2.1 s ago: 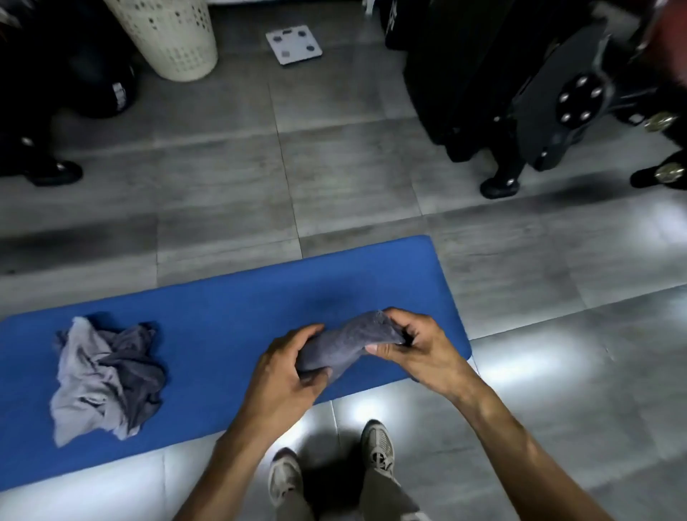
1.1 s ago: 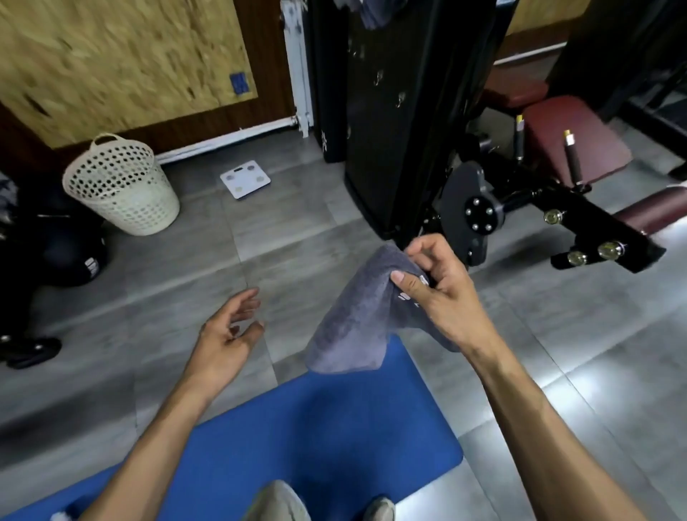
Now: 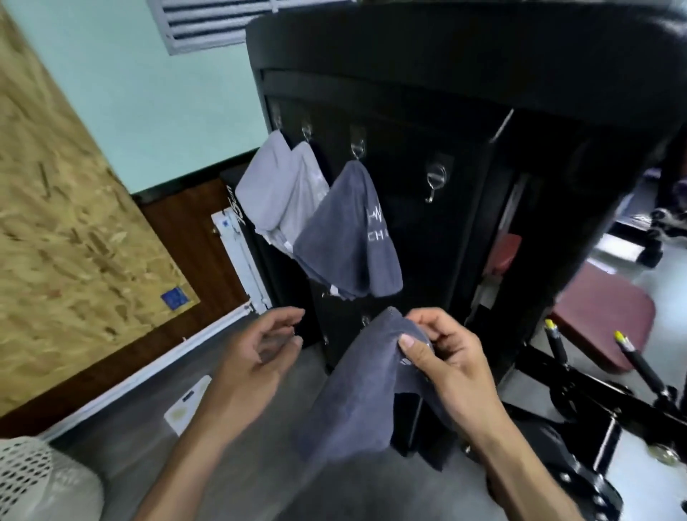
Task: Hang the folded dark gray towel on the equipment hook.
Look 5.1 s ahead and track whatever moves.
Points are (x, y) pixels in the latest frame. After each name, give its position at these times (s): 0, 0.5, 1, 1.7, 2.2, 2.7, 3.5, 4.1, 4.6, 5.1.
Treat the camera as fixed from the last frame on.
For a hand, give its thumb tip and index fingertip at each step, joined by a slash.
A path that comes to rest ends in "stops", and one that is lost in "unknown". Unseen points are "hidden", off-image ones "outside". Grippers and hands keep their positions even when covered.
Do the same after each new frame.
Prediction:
dark gray towel: (365, 387) (360, 274) (395, 276) (407, 274) (419, 275) (419, 275) hidden hidden hidden hidden
left hand: (300, 338)/(308, 312) (308, 246)/(314, 225) (401, 199)/(420, 184) (416, 190)/(421, 186) (338, 305)/(346, 289) (366, 470)/(384, 465) unknown
right hand: (402, 336)/(398, 329) (387, 213)/(386, 205) (419, 200)/(420, 192) (444, 206)/(440, 194) (428, 316)/(453, 292) outside unknown

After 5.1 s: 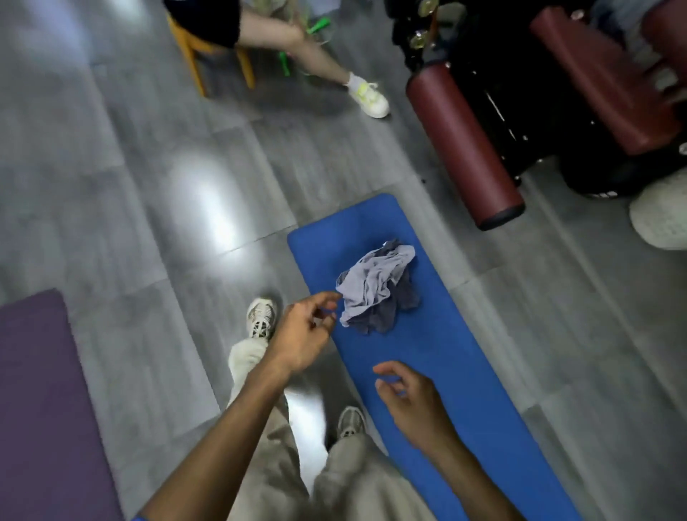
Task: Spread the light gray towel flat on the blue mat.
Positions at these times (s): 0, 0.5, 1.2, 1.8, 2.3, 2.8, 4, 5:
light gray towel: (372, 277) (372, 277) (376, 274) (397, 259) (427, 273) (422, 337) outside outside
left hand: (330, 315)/(342, 297) (308, 247)/(319, 245) (313, 282)/(318, 282) (365, 256)/(381, 249) (405, 261)/(397, 242) (384, 311)/(364, 314) outside outside
right hand: (378, 383)/(372, 375) (334, 308)/(333, 305) (336, 289)/(344, 290) (407, 254)/(423, 248) (510, 283)/(516, 269) (528, 391)/(524, 352) outside outside

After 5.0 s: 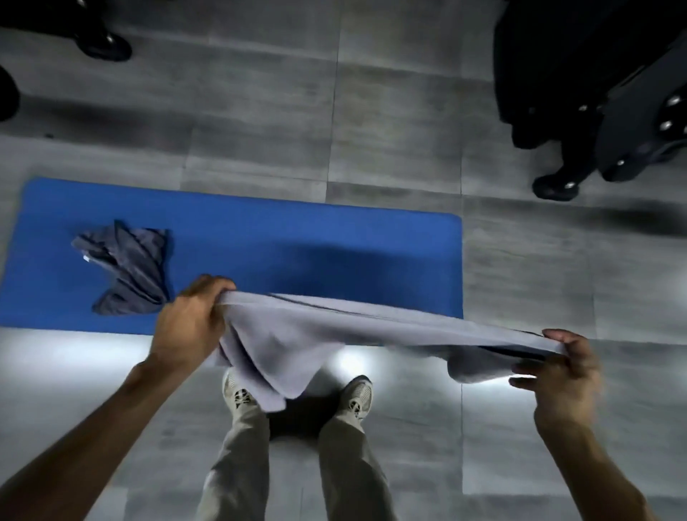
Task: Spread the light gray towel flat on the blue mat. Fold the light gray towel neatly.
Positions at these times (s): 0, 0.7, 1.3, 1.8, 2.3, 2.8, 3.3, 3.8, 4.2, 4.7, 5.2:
light gray towel: (354, 331) (317, 205) (326, 250) (327, 272) (324, 288) (333, 284) (339, 277) (337, 272) (341, 275) (341, 275) (305, 293)
left hand: (221, 305)/(231, 289) (193, 179)/(194, 178) (250, 279)/(254, 275) (251, 317)/(253, 314) (292, 314)/(292, 311) (342, 304)/(343, 293) (342, 302)/(348, 276) (342, 302)/(348, 275) (342, 301)/(347, 274) (337, 300)/(343, 283) (231, 307)/(217, 311)
right hand: (550, 373)/(540, 338) (464, 216)/(454, 204) (402, 289)/(397, 281) (398, 324)/(394, 312) (413, 317)/(426, 314) (418, 312)/(419, 311) (428, 307)/(430, 312) (436, 322)/(448, 324) (407, 258)/(412, 249) (361, 273)/(362, 269) (248, 247)/(244, 242)

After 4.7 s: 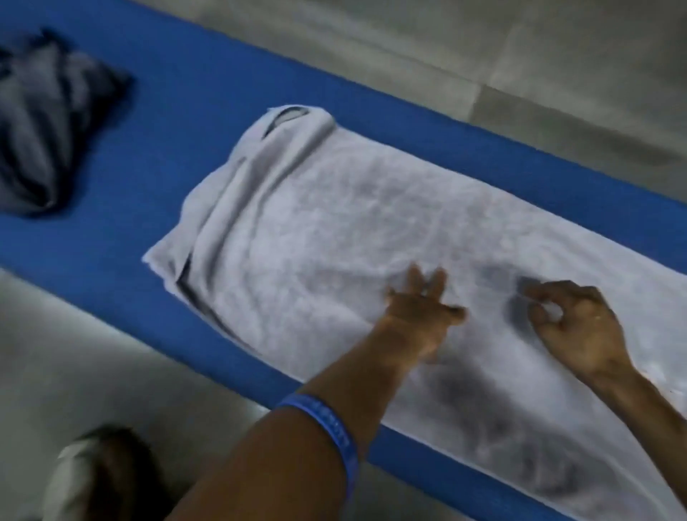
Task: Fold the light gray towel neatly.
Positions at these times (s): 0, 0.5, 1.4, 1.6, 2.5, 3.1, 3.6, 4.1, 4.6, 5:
light gray towel: (472, 301) (355, 301) (310, 292) (319, 293) (319, 291) (318, 292) (389, 291) stops
left hand: (435, 352)/(462, 314) (169, 266)/(140, 265) (145, 286)/(126, 278) (162, 304)/(144, 282) (151, 322)/(138, 279) (121, 277)/(98, 262) (186, 339)/(204, 282) (289, 357)/(311, 319) (438, 365)/(444, 335) (444, 413)/(501, 345)
right hand: (534, 304)/(529, 295) (262, 132)/(260, 121) (241, 111)/(241, 98) (242, 123)/(247, 115) (213, 156)/(209, 147) (197, 128)/(197, 107) (227, 261)/(230, 229) (368, 415)/(372, 379) (597, 509)/(630, 486) (618, 425)/(633, 403)

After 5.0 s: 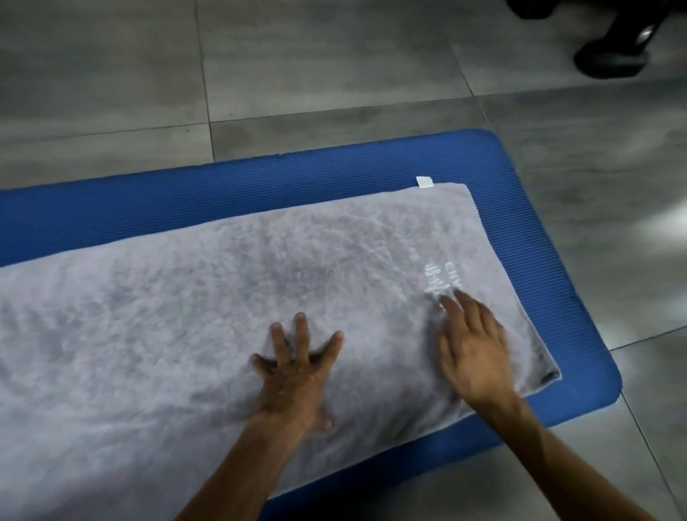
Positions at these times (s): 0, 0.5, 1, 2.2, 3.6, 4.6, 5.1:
light gray towel: (247, 344) (247, 344) (247, 344) (213, 346) (322, 336) (283, 328) (238, 341)
left hand: (334, 420)/(339, 331) (334, 422)/(339, 329) (333, 435)/(361, 378) outside (339, 489)/(353, 446) outside outside
right hand: (440, 330)/(446, 302) (449, 237)/(460, 214) (476, 389)/(488, 346) outside (269, 245)/(263, 221) (72, 335)/(91, 344) outside/(11, 371)

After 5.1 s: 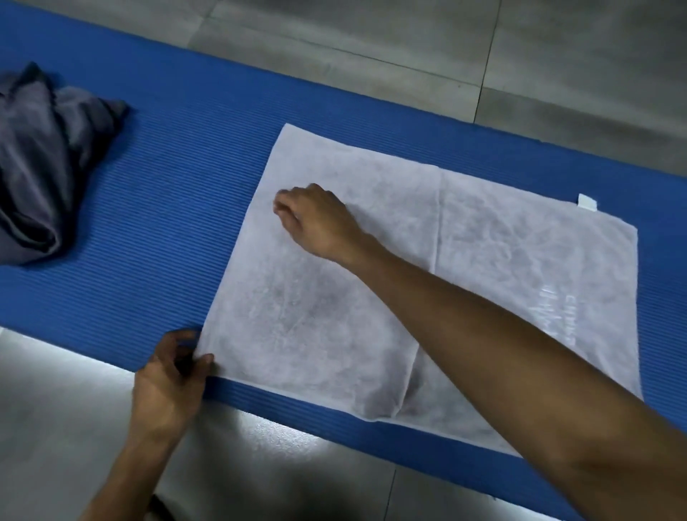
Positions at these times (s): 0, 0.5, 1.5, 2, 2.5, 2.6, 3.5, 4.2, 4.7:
light gray towel: (413, 290) (396, 294) (446, 309) (461, 315) (458, 313) (458, 313) (458, 313) (465, 312) (471, 317)
left hand: (211, 360)/(204, 342) (413, 437)/(407, 388) (596, 491)/(603, 480) (684, 520)/outside (451, 304)/(445, 283) (454, 270)/(447, 254) (388, 366)/(377, 328) (350, 373)/(322, 332) (329, 396)/(330, 390)
right hand: (283, 212)/(285, 216) (430, 192)/(428, 181) (628, 224)/(614, 221) (662, 246)/(653, 240) (541, 283)/(555, 261) (539, 282)/(554, 258) (538, 277)/(553, 254) (595, 455)/(639, 447) (635, 457)/(652, 468)

